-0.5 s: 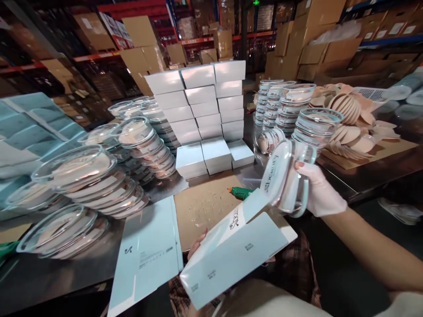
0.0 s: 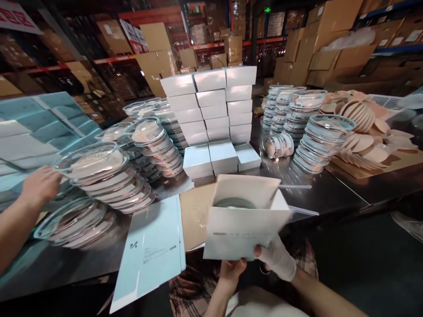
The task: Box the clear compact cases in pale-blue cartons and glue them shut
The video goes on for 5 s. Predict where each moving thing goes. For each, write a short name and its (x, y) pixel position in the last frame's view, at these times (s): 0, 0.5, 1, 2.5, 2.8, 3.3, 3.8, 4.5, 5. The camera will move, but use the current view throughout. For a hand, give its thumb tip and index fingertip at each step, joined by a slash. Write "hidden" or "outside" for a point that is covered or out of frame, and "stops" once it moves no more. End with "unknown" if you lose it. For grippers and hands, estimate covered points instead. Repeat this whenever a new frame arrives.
pale-blue carton: (243, 225) (236, 233) (230, 228) (236, 245) (235, 246) (244, 256) (240, 258) (244, 180) (245, 148)
green hot glue gun: (250, 197) (250, 197) (250, 197) hidden (264, 205) (250, 200) stops
bunch of clear compact cases: (234, 204) (236, 234) hidden hidden hidden hidden hidden hidden hidden
left hand: (239, 240)/(236, 238) (217, 251)/(216, 240) (226, 255)/(214, 241) (231, 237)/(225, 231) (222, 238)/(217, 232) (228, 246)/(222, 239) (223, 239)/(221, 238) (187, 238)/(160, 225) (146, 234)/(132, 243)

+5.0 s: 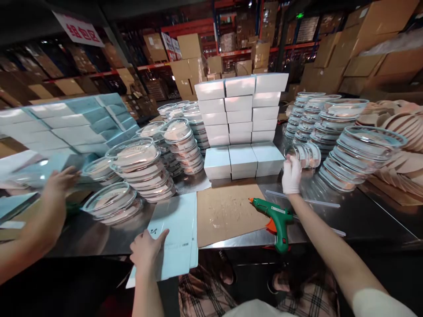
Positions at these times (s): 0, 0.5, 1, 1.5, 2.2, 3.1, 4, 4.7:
pale-blue carton: (169, 238) (220, 238) (235, 286) (253, 253) (246, 268) (255, 261) (252, 265) (259, 277)
green hot glue gun: (276, 217) (276, 217) (276, 217) (276, 217) (276, 214) hidden (282, 210) (275, 211)
left hand: (165, 225)/(152, 231) (201, 242)/(197, 239) (239, 314)/(240, 265) (247, 275)/(230, 244) (238, 264)/(233, 252) (248, 247)/(243, 237) (234, 252)/(227, 242) (238, 249)/(224, 230)
right hand: (286, 162)/(282, 160) (254, 230)/(247, 216) (265, 281)/(254, 299) (279, 272)/(279, 232) (275, 228)/(282, 230) unknown

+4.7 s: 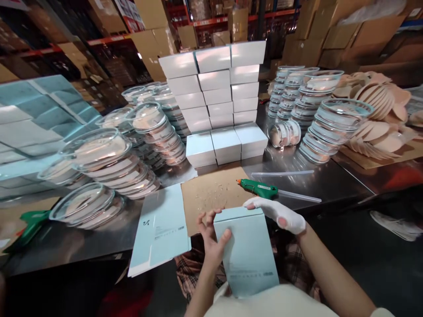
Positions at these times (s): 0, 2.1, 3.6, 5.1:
pale-blue carton: (247, 248) (213, 212) hidden (239, 235)
green hot glue gun: (259, 188) (259, 188) (259, 188) (262, 221)
bunch of clear compact cases: (286, 134) (282, 207) hidden hidden
left hand: (226, 229)/(212, 214) (188, 214)/(195, 204) unknown
right hand: (263, 222)/(246, 207) (303, 200)/(287, 177) unknown

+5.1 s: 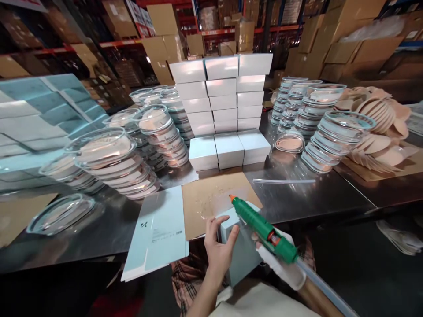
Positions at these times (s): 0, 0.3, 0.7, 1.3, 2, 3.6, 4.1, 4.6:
pale-blue carton: (239, 242) (243, 241) (238, 241) (248, 249) (242, 252) (198, 142) (202, 141) (202, 141)
green hot glue gun: (264, 229) (253, 232) (273, 212) (260, 193) stops
left hand: (234, 224)/(228, 219) (236, 228)/(231, 222) (227, 229)/(221, 223) (226, 237)/(222, 229) (221, 230)/(219, 230) (204, 159)/(200, 157) (203, 160)/(202, 160) (202, 168)/(195, 162)
right hand: (256, 239)/(258, 237) (252, 242)/(258, 245) (267, 224)/(268, 224) (256, 208)/(252, 202) (253, 234)/(242, 219) unknown

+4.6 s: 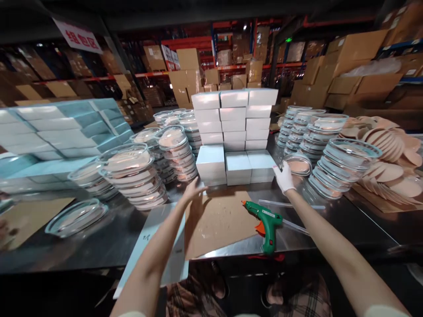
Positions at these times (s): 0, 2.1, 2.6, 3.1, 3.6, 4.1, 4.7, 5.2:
green hot glue gun: (266, 219) (266, 219) (266, 219) (271, 234) (277, 255) (271, 234) (267, 221) (266, 217)
left hand: (208, 186)/(202, 180) (233, 295)/(219, 252) (237, 293)/(233, 277) (222, 266)/(218, 257) (243, 255)/(240, 247) (240, 259)/(236, 250) (224, 262)/(218, 253) (234, 267)/(226, 254)
right hand: (276, 166)/(278, 163) (277, 277)/(269, 232) (274, 246)/(274, 234) unknown

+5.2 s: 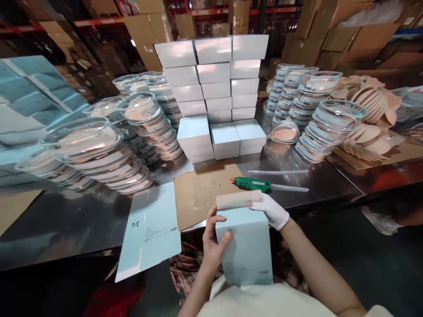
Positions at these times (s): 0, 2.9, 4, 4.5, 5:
green hot glue gun: (253, 184) (253, 184) (268, 174) (256, 226) (270, 203)
bunch of clear compact cases: (284, 133) (236, 209) hidden hidden hidden
left hand: (227, 230)/(219, 220) (216, 233)/(216, 215) (214, 220)/(210, 216) (232, 220)/(226, 214) (222, 222)/(216, 216)
right hand: (252, 204)/(239, 199) (248, 226)/(244, 196) (263, 194)/(266, 186) (248, 236)/(257, 238) (264, 219)/(266, 218)

